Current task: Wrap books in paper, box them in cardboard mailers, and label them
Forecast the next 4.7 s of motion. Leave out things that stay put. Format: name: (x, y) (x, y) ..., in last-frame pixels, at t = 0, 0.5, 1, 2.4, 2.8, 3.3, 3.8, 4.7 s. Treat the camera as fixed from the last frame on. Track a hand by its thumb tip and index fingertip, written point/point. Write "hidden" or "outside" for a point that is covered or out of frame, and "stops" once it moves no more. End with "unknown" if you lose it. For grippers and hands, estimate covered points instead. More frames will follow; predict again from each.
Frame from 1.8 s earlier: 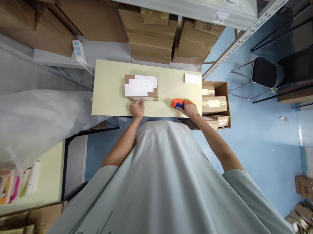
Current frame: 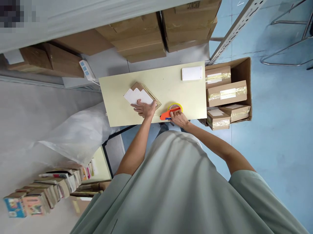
small cardboard mailer box: (143, 98) (145, 97) (150, 99) (145, 102) (145, 102) (145, 102) (145, 101) (142, 105)
orange and blue tape dispenser: (171, 113) (185, 101) (169, 102) (169, 106) (177, 107) (173, 96) (167, 92) outside
left hand: (156, 101)/(141, 99) (158, 105)/(144, 98) (162, 110)/(147, 92) (160, 111)/(161, 98) (155, 115)/(160, 106) (155, 116)/(161, 106) (157, 116)/(162, 107) (31, 20)/outside
right hand: (168, 119)/(171, 113) (182, 107)/(185, 100) (167, 107)/(168, 101) (168, 111)/(170, 108) (176, 112)/(176, 109) (169, 101)/(173, 99) (160, 96)/(167, 95) outside

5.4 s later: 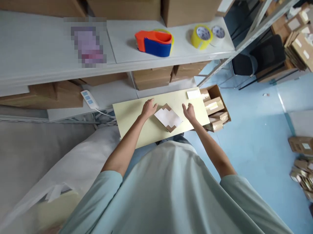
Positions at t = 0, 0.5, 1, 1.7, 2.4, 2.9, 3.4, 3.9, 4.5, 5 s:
small cardboard mailer box: (168, 118) (171, 119) (184, 110) (182, 111) (183, 110) (176, 110) stops
white adhesive label: (194, 94) (194, 94) (194, 94) (194, 94) (194, 94) (194, 94) (194, 94) (194, 94) (193, 93) (198, 90)
left hand: (157, 104)/(156, 99) (167, 107)/(163, 107) (172, 110)/(171, 115) (178, 113)/(172, 117) (173, 114)/(172, 117) (166, 121)/(166, 116) (179, 103)/(179, 98) (186, 100)/(185, 95) (188, 96)/(185, 92) (196, 87)/(196, 90)
right hand: (182, 102)/(186, 103) (185, 119)/(180, 123) (195, 108)/(189, 111) (185, 110)/(188, 110) (192, 108)/(190, 112) (188, 114)/(185, 111) (198, 99)/(196, 98) (196, 96)/(195, 97) (197, 93)/(196, 95) (194, 95)/(194, 90)

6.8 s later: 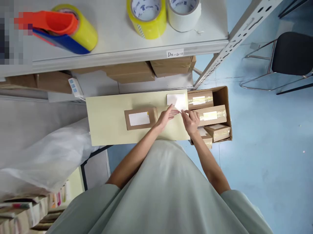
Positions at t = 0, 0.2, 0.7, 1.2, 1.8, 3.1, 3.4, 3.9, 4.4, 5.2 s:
white adhesive label: (180, 104) (167, 114) (142, 123) (101, 131) (58, 136) (27, 151) (37, 149) (53, 140) (57, 138) (101, 133)
label backing paper: hidden hidden hidden hidden hidden hidden hidden (78, 128) (0, 120) hidden
left hand: (173, 105)/(179, 112) (162, 115)/(164, 120) (137, 131)/(140, 130) (98, 142)/(105, 141) (67, 144)/(75, 143) (41, 147)/(53, 148) (50, 147)/(57, 148) (66, 129)/(66, 130) (43, 119)/(20, 117) (111, 137)/(106, 135)
right hand: (182, 112)/(181, 112) (172, 120)/(168, 120) (151, 131)/(152, 118) (107, 140)/(116, 128) (66, 146)/(81, 132) (38, 149)/(54, 145) (51, 145)/(62, 145) (68, 138)/(82, 138) (70, 140)/(82, 140) (104, 133)/(116, 133)

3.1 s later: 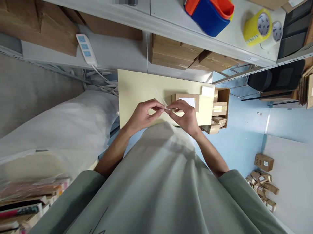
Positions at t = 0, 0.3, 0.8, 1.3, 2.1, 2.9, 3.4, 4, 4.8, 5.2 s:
white adhesive label: (166, 109) (166, 109) (163, 104) (173, 103) (205, 103) (200, 105) (198, 108) (188, 104) (183, 102) (184, 102)
label backing paper: hidden hidden (139, 100) (36, 70) hidden hidden hidden hidden hidden hidden
left hand: (165, 109)/(164, 112) (163, 110)/(163, 113) (126, 100)/(125, 101) (95, 83)/(57, 72) (206, 109)/(198, 107) (203, 104)/(194, 105) (197, 108)/(189, 109) (180, 102)/(178, 104) (176, 99)/(175, 101) (177, 99)/(176, 101)
right hand: (165, 110)/(165, 109) (166, 109)/(167, 111) (177, 105)/(177, 108) (180, 106)/(180, 109) (208, 104)/(203, 106) (206, 104)/(203, 106) (204, 106)/(202, 110) (197, 101)/(196, 106) (192, 101)/(191, 103) (191, 105)/(192, 107)

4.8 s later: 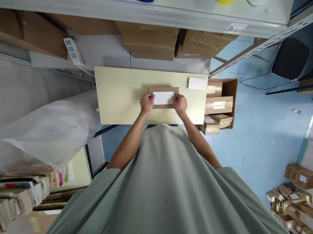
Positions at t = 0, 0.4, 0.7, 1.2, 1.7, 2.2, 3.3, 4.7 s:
small cardboard mailer box: (164, 98) (164, 97) (163, 97) (164, 97) (165, 97) (165, 97) (166, 99) (175, 110)
left hand: (154, 95)/(154, 97) (154, 95)/(155, 98) (154, 95)/(155, 98) (154, 95)/(155, 98) (154, 96)/(155, 97) (157, 105)/(153, 99) (153, 106)/(148, 101) (171, 110)/(169, 111)
right hand: (174, 97)/(174, 99) (172, 102)/(172, 103) (169, 93)/(169, 95) (159, 94)/(160, 96) (155, 93)/(160, 97) (157, 102)/(159, 100) (174, 105)/(173, 105) (197, 113)/(195, 114)

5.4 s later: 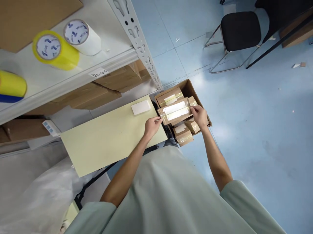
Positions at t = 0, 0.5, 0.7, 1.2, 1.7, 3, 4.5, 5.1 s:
small cardboard mailer box: (176, 111) (184, 92) stops
left hand: (162, 119)/(163, 119) (166, 115)/(168, 112) (162, 128)/(164, 126) (153, 142)/(155, 139) (93, 200)/(103, 187) outside outside outside/(3, 225)
right hand: (191, 107)/(189, 108) (199, 97)/(197, 97) (191, 109)/(189, 110) (163, 128)/(164, 127) (94, 191)/(104, 179) outside outside outside/(28, 212)

